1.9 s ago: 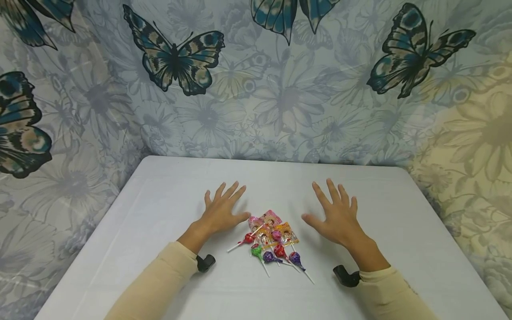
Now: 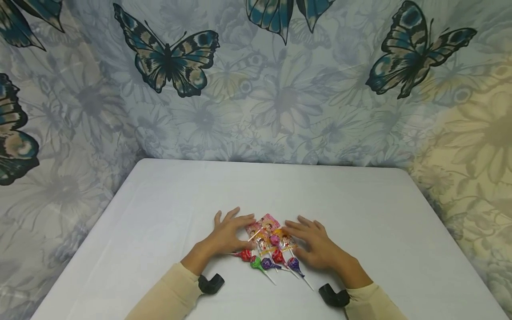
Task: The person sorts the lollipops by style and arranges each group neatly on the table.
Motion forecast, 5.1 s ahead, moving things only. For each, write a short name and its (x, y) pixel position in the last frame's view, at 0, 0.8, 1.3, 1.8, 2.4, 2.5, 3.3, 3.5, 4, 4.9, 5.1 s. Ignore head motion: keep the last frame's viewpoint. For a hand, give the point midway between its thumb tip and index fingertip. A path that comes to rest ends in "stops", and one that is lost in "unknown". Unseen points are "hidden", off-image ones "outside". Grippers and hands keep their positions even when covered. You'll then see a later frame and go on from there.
pink flat-wrapped lollipop: (254, 230) (251, 230) (249, 228) (246, 229) (244, 225) (244, 225) (240, 220) (238, 215) (237, 198) (240, 181) (242, 180)
left hand: (263, 234) (262, 235) (259, 231) (257, 233) (255, 228) (254, 227) (250, 218) (248, 213) (246, 195) (249, 177) (250, 177)

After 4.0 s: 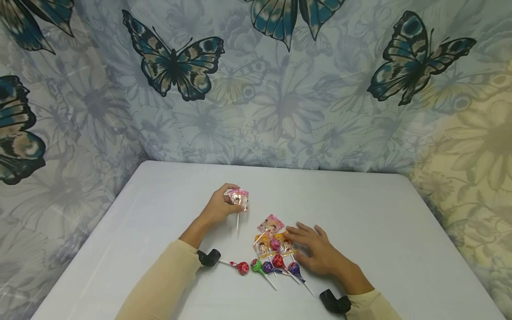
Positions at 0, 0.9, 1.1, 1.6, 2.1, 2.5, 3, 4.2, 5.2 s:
pink flat-wrapped lollipop: (239, 201) (242, 184) (243, 184) (244, 186) stops
left hand: (248, 199) (251, 181) (252, 181) (253, 182) (253, 185) (252, 184) stops

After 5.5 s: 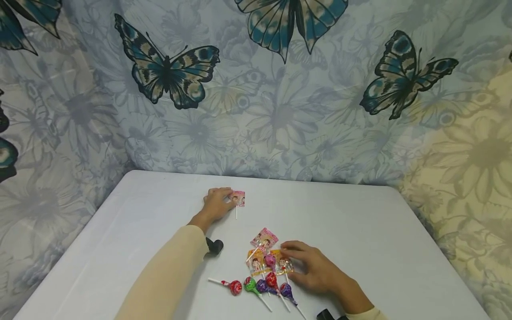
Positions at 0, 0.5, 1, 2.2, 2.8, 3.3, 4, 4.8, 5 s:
orange flat-wrapped lollipop: (282, 262) (286, 259) (291, 250) (276, 206) (266, 201) (262, 202) stops
right hand: (291, 265) (295, 262) (299, 253) (285, 208) (275, 202) (270, 202) stops

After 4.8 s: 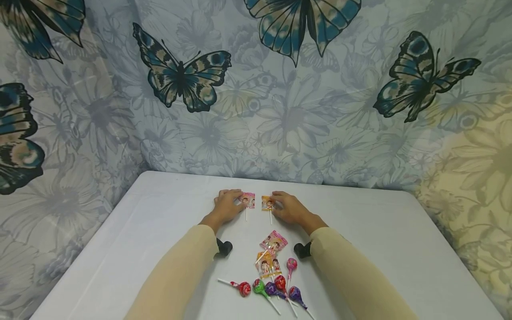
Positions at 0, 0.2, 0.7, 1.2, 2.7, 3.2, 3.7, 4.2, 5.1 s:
right hand: (277, 205) (277, 204) (278, 204) (284, 198) (286, 228) (283, 235) (278, 242) stops

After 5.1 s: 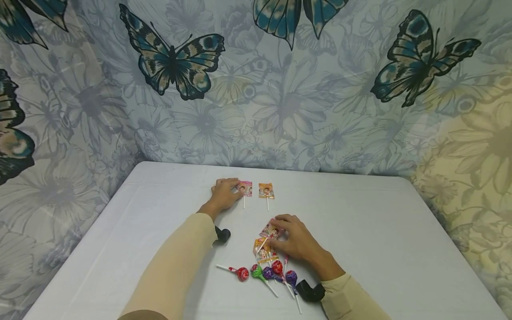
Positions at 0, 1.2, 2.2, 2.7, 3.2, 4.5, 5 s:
pink flat-wrapped lollipop: (272, 231) (276, 222) (293, 194) (292, 192) stops
right hand: (275, 234) (282, 226) (298, 197) (297, 193) (295, 194) (296, 192) (303, 191)

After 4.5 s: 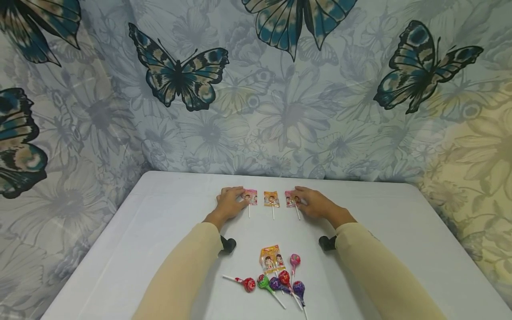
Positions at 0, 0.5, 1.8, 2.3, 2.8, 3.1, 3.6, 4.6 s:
right hand: (301, 199) (307, 198) (292, 233) (284, 247) (285, 257) (283, 260) (280, 262) (280, 258)

